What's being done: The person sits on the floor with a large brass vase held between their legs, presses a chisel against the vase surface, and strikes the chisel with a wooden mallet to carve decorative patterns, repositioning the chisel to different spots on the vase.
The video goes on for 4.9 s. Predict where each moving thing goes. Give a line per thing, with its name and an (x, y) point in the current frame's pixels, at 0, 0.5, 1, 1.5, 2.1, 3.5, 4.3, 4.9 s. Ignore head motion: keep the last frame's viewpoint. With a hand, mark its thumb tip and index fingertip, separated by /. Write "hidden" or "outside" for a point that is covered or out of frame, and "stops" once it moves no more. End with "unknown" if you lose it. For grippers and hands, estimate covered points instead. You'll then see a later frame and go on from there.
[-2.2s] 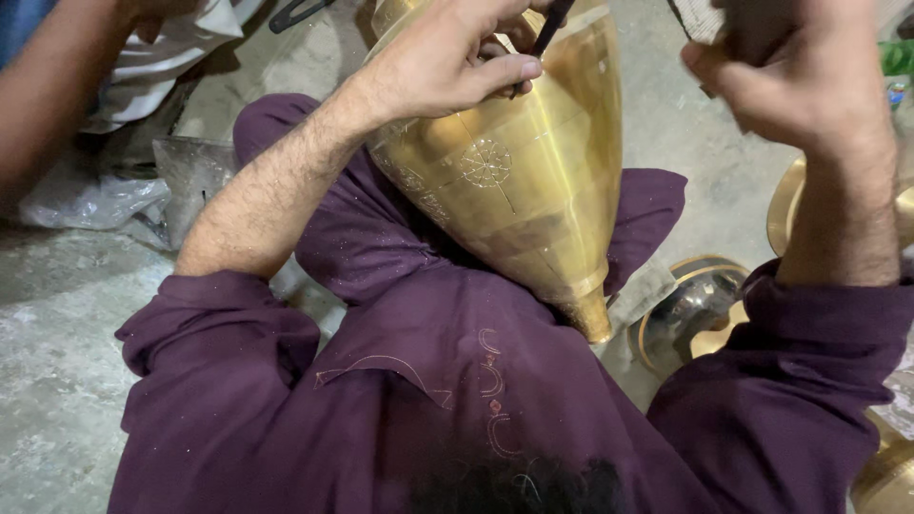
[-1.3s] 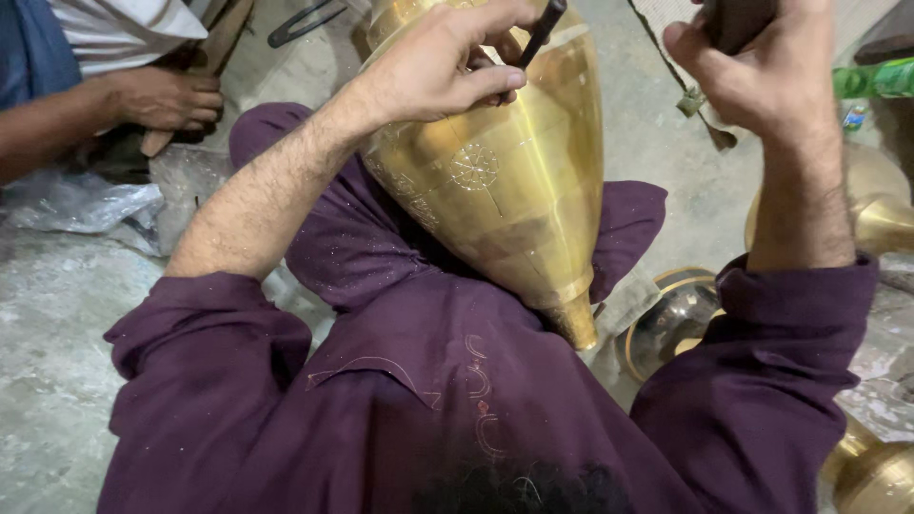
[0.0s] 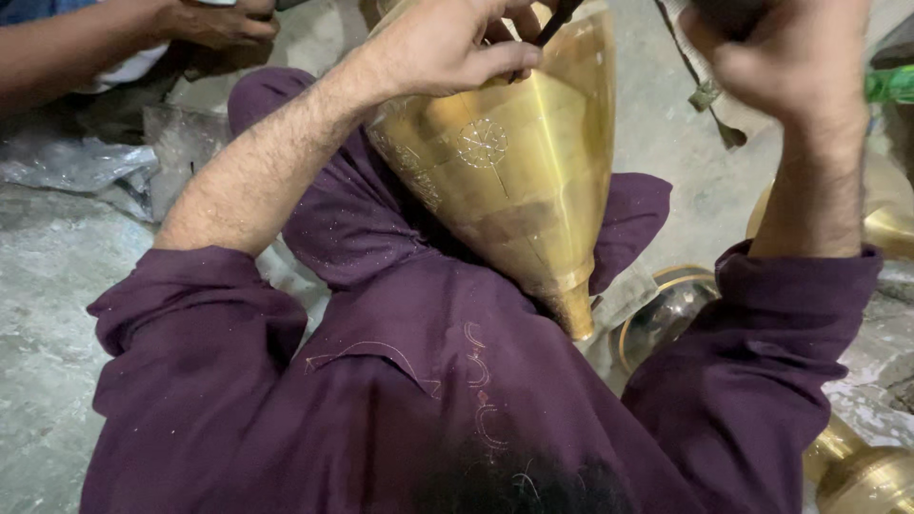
dark metal chisel: (553, 24) (558, 18) (559, 20) (555, 17) (554, 24) (543, 38) (543, 49) (538, 46)
wooden mallet stick: (731, 14) outside outside outside outside outside (681, 11) (725, 3)
left hand: (531, 58)/(532, 35) (531, 57)/(559, 3) (532, 60)/(567, 2) (529, 56)/outside (525, 62)/(557, 7) (522, 78)/(544, 19) (517, 83)/(537, 26) (518, 81)/(535, 28)
right hand: (723, 19)/(739, 34) outside (675, 12)/outside outside (683, 9)/outside (703, 20)/outside (709, 49)/(729, 33) (683, 38)/(706, 22)

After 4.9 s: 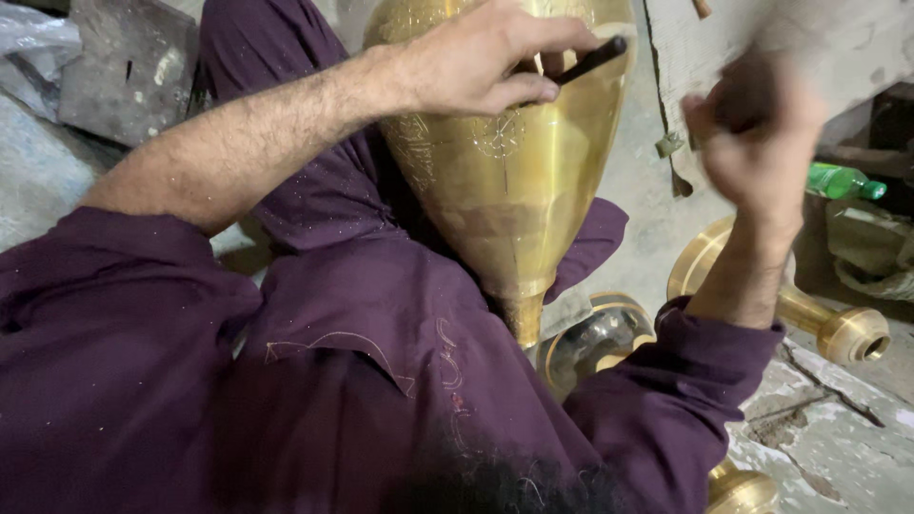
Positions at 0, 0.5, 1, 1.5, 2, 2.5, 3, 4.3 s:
dark metal chisel: (586, 66) (581, 68) (514, 34) (568, 101) (578, 115) (581, 118) (577, 120) (585, 117)
wooden mallet stick: (757, 79) (683, 69) (760, 258) (742, 213) (757, 171) (763, 157) (779, 151) (670, 173)
left hand: (554, 94)/(590, 47) (551, 100)/(581, 52) (501, 68)/(524, 6) (537, 122)/(575, 78) (543, 133)/(582, 98) (550, 135)/(594, 98) (547, 136)/(586, 109) (554, 137)/(591, 107)
right hand: (710, 98)/(736, 90) (697, 107)/(726, 102) (673, 208)/(713, 205) (631, 204)/(662, 192) (697, 204)/(725, 190) (712, 180)/(747, 154) (694, 174)/(743, 143) (654, 216)/(685, 201)

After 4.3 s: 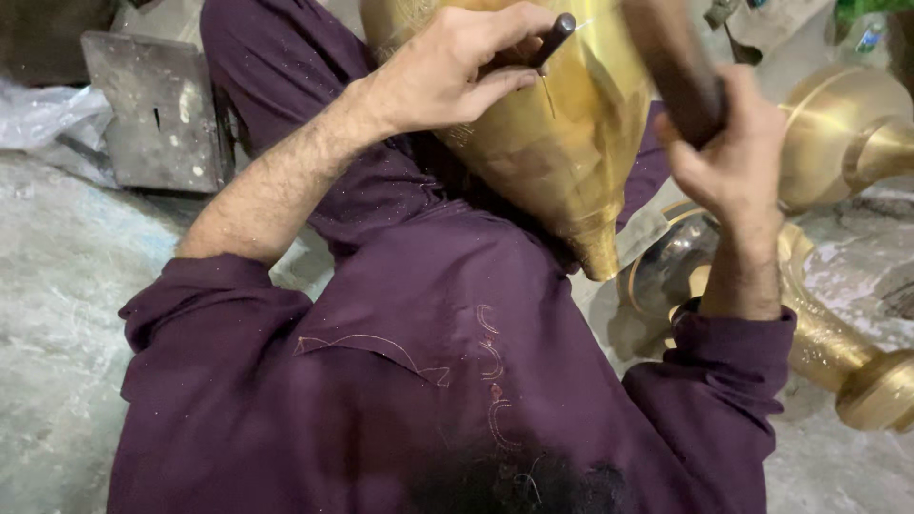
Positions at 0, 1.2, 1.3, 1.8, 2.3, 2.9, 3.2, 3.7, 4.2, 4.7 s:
dark metal chisel: (551, 43) (553, 72) (556, 70) (542, 83) (552, 75) (539, 88) (544, 88) (544, 92) (531, 102) (489, 68)
wooden mallet stick: (677, 69) (776, 65) (709, 60) (664, 74) (733, 56) (660, 75) (739, 62) (790, 55) (646, 92) (775, 40)
left hand: (526, 77)/(552, 30) (532, 93)/(563, 53) (531, 90)/(565, 51) (532, 96)/(559, 60) (529, 98)/(565, 55) (529, 106)/(559, 71) (527, 108)/(557, 70) (524, 111)/(555, 76) (517, 117)/(552, 81) (487, 84)/(506, 61)
right hand: (671, 123)/(703, 95) (730, 92)/(772, 54) (726, 96)/(754, 65) (723, 89)/(754, 56) (723, 91)/(771, 64) (739, 100)/(750, 77) (732, 86)/(735, 75) (726, 104)/(739, 78) (716, 100)/(734, 79) (727, 92)/(772, 77)

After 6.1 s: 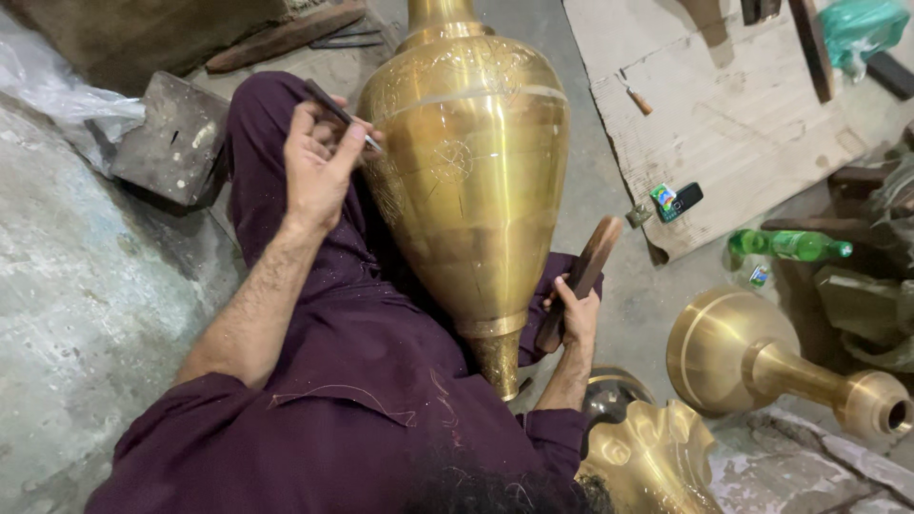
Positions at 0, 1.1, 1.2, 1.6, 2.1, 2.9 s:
dark metal chisel: (341, 114) (343, 88) (342, 87) (335, 82) stops
wooden mallet stick: (578, 283) (569, 83) (519, 64) (435, 32) outside outside
left hand: (358, 128)/(343, 104) (361, 105)/(346, 83) (360, 101)/(343, 80) (354, 97)/(331, 70) (345, 91)/(325, 61) (347, 90)/(330, 62)
right hand: (556, 269)/(560, 268) (563, 144)/(590, 121) (536, 112)/(562, 73) (497, 11)/outside outside outside

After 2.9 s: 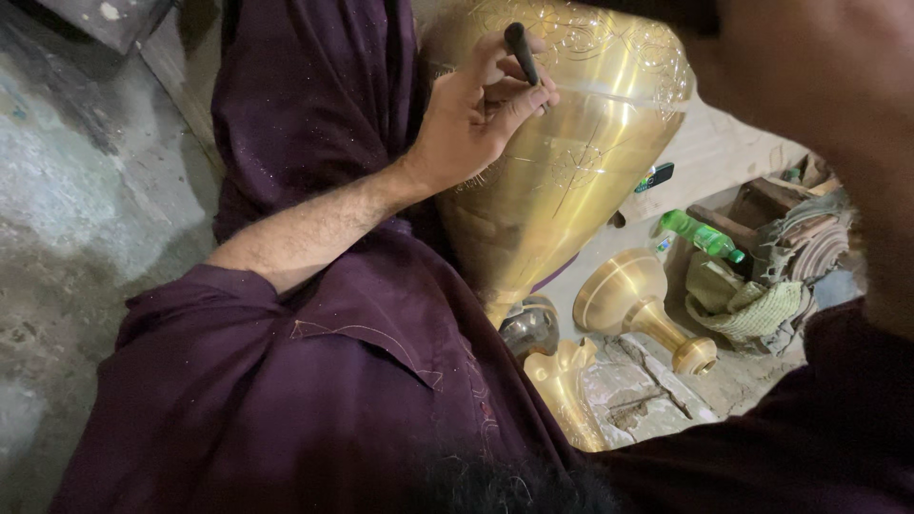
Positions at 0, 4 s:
dark metal chisel: (527, 64) (555, 102)
left hand: (540, 94)/(536, 45) (564, 127)/(563, 97)

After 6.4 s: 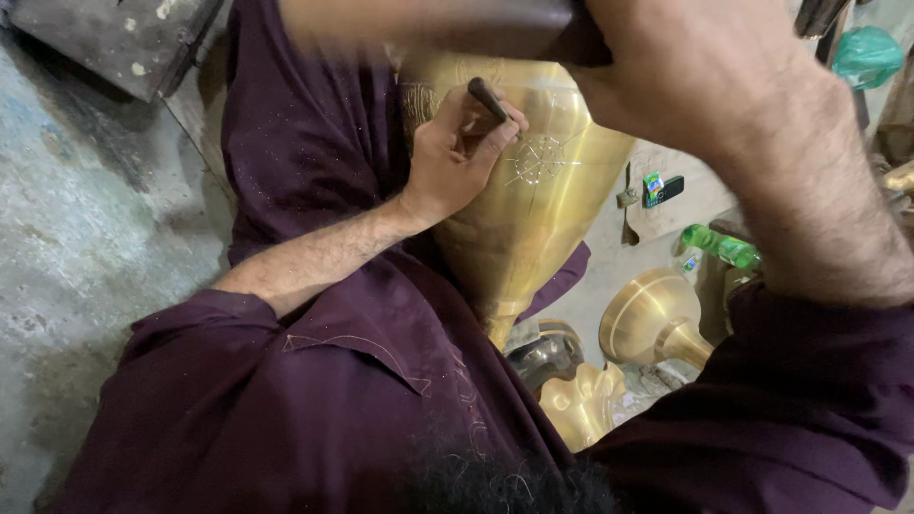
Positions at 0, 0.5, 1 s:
wooden mallet stick: (464, 26) (515, 60) (668, 63)
right hand: (612, 31)/(588, 11) (629, 40)/(603, 19) (688, 91)/(726, 63)

